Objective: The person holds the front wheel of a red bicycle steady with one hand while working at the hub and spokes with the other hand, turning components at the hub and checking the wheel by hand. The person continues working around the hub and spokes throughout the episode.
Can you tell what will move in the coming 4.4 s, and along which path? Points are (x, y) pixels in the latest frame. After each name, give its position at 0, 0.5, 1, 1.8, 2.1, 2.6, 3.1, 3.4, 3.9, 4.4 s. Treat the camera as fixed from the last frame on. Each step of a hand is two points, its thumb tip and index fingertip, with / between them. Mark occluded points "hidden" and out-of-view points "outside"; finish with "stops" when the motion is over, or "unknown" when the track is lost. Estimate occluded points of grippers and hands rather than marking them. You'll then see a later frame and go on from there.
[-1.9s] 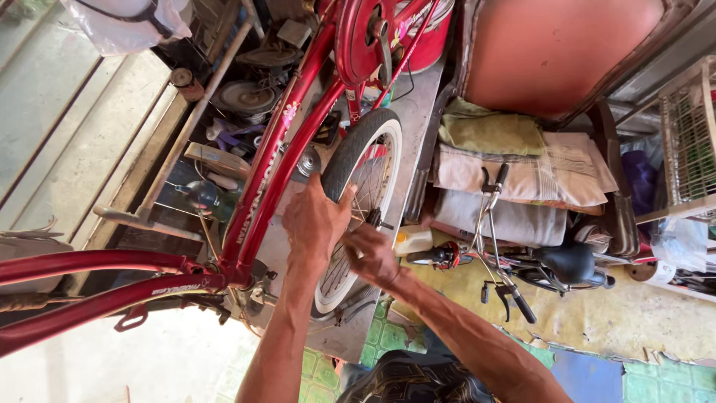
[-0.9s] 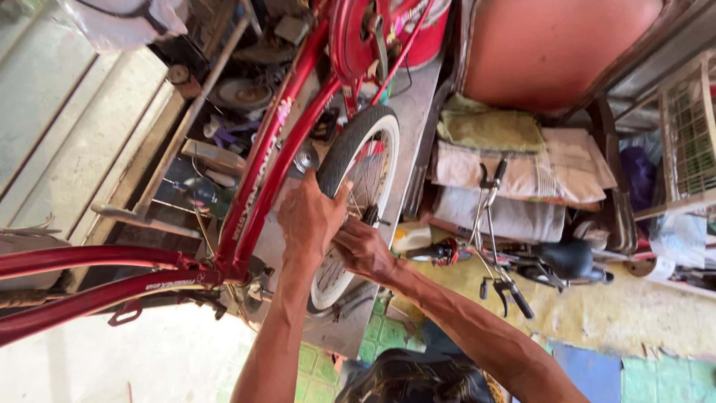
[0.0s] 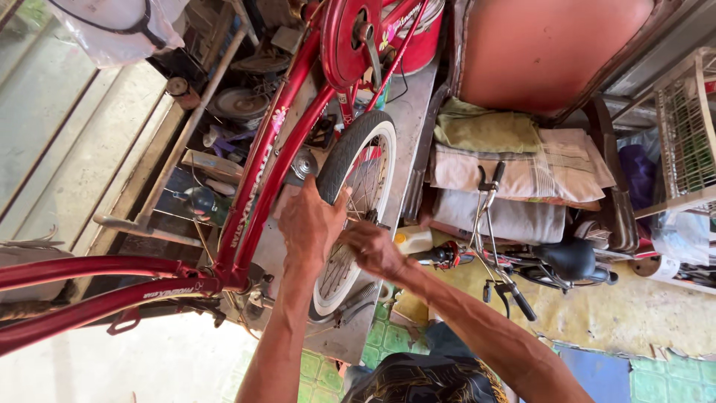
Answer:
small thin cleaning brush: hidden hidden hidden (376, 228) (397, 216) (323, 265) hidden hidden hidden hidden
left hand: (348, 191)/(316, 186) (350, 192)/(318, 186) (350, 191)/(318, 187) (340, 192)/(311, 188) (341, 192)/(310, 188) (346, 192)/(316, 187) (346, 191)/(315, 190) (349, 192)/(318, 186) (330, 240)/(302, 239) (330, 183)/(308, 194)
right hand: (339, 244)/(331, 238) (341, 244)/(332, 239) (344, 248)/(332, 242) (387, 231)/(384, 225) (416, 230)/(413, 224) (332, 273)/(320, 267) (338, 274)/(329, 266) (339, 274)/(325, 262) (335, 256)/(326, 249) (335, 234)/(325, 229)

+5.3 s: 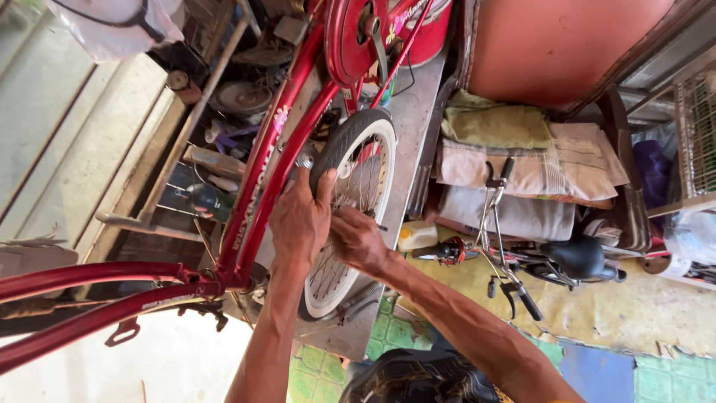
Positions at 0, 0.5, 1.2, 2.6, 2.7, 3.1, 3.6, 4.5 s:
small thin cleaning brush: hidden (342, 216) hidden (331, 213) (332, 214) (334, 215) (337, 216) (357, 220)
left hand: (330, 173)/(311, 177) (334, 169)/(307, 164) (327, 167)/(311, 182) (316, 165)/(309, 178) (318, 167)/(309, 176) (323, 166)/(312, 181) stops
right hand: (342, 225)/(331, 222) (342, 223)/(336, 219) (340, 227)/(329, 219) (335, 223)/(325, 215) (335, 226)/(325, 219) (333, 221)/(329, 218) (338, 221)/(330, 216) (375, 228)/(370, 222)

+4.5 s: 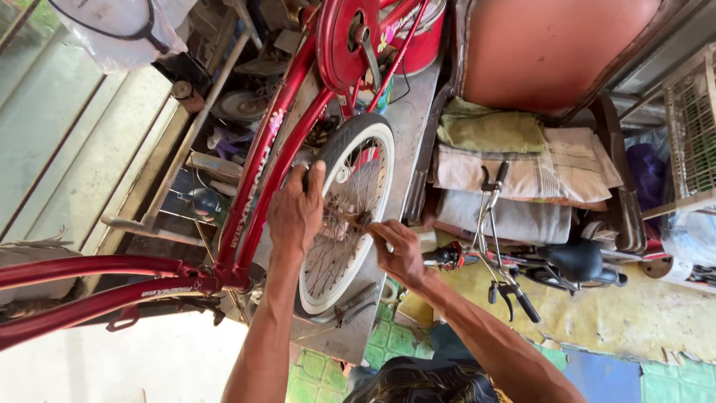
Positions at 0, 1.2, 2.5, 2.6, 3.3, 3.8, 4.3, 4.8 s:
small thin cleaning brush: (354, 222) (337, 241) (343, 237) hidden hidden hidden hidden hidden
left hand: (321, 164)/(311, 178) (330, 169)/(319, 181) (337, 165)/(326, 174) (339, 164)/(327, 174) (338, 167)/(326, 175) (340, 169)/(327, 174) (338, 161)/(324, 169) (339, 158)/(326, 165)
right hand: (372, 230)/(367, 224) (335, 252)/(323, 247) (335, 248)/(324, 245) (334, 249)/(324, 247) (338, 253)/(338, 253) (340, 250)/(332, 245) stops

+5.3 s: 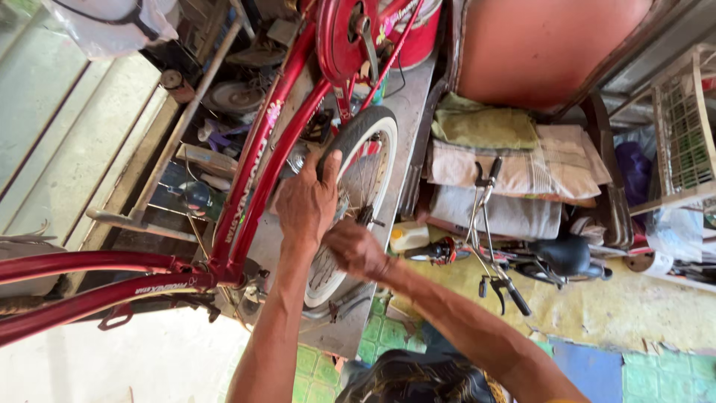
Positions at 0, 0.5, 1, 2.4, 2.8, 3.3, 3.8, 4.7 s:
bicycle wheel with whitewall tire: (348, 207) (350, 205) (350, 206) (347, 206) (345, 202) (334, 232) stops
small thin cleaning brush: hidden hidden hidden (396, 280) (395, 268) (345, 236) (324, 233) hidden
left hand: (335, 156)/(324, 159) (341, 152)/(326, 159) (340, 150)/(327, 157) (338, 153)/(322, 159) (324, 237)/(301, 241) (329, 204)/(296, 212) (331, 197)/(298, 206) (334, 190)/(306, 191)
right hand: (333, 246)/(331, 243) (337, 243)/(324, 237) (337, 239)/(328, 235) (399, 269)/(397, 263) (400, 261)/(397, 255) (362, 247)/(357, 240) (323, 242)/(314, 237) (334, 236)/(326, 232)

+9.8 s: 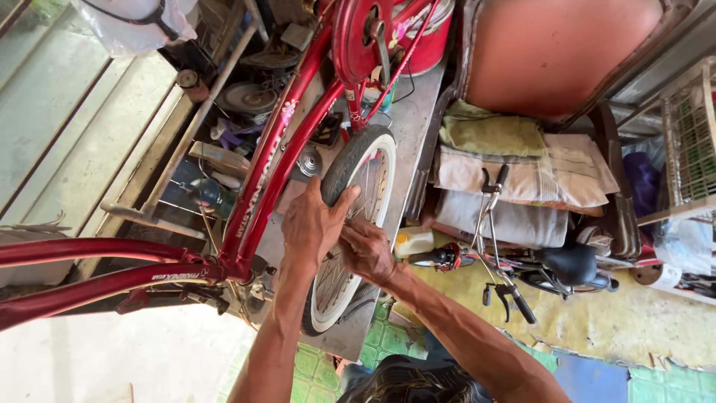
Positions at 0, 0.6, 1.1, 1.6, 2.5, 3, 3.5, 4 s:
small thin cleaning brush: (343, 229) (342, 228) (409, 229) (347, 231) (352, 234) (349, 230) (350, 232) (330, 259)
left hand: (357, 190)/(322, 191) (346, 191)/(316, 196) (341, 195)/(315, 191) (347, 194)/(318, 191) (357, 195)/(326, 196) (357, 194)/(325, 195) (359, 195)/(326, 195) (351, 192)/(319, 196)
right hand: (346, 238)/(341, 233) (350, 237)/(342, 226) (415, 242)/(413, 236) (354, 230)/(350, 226) (358, 233)/(350, 228) (364, 234)/(351, 226) (368, 235)/(358, 226) (338, 269)/(329, 259)

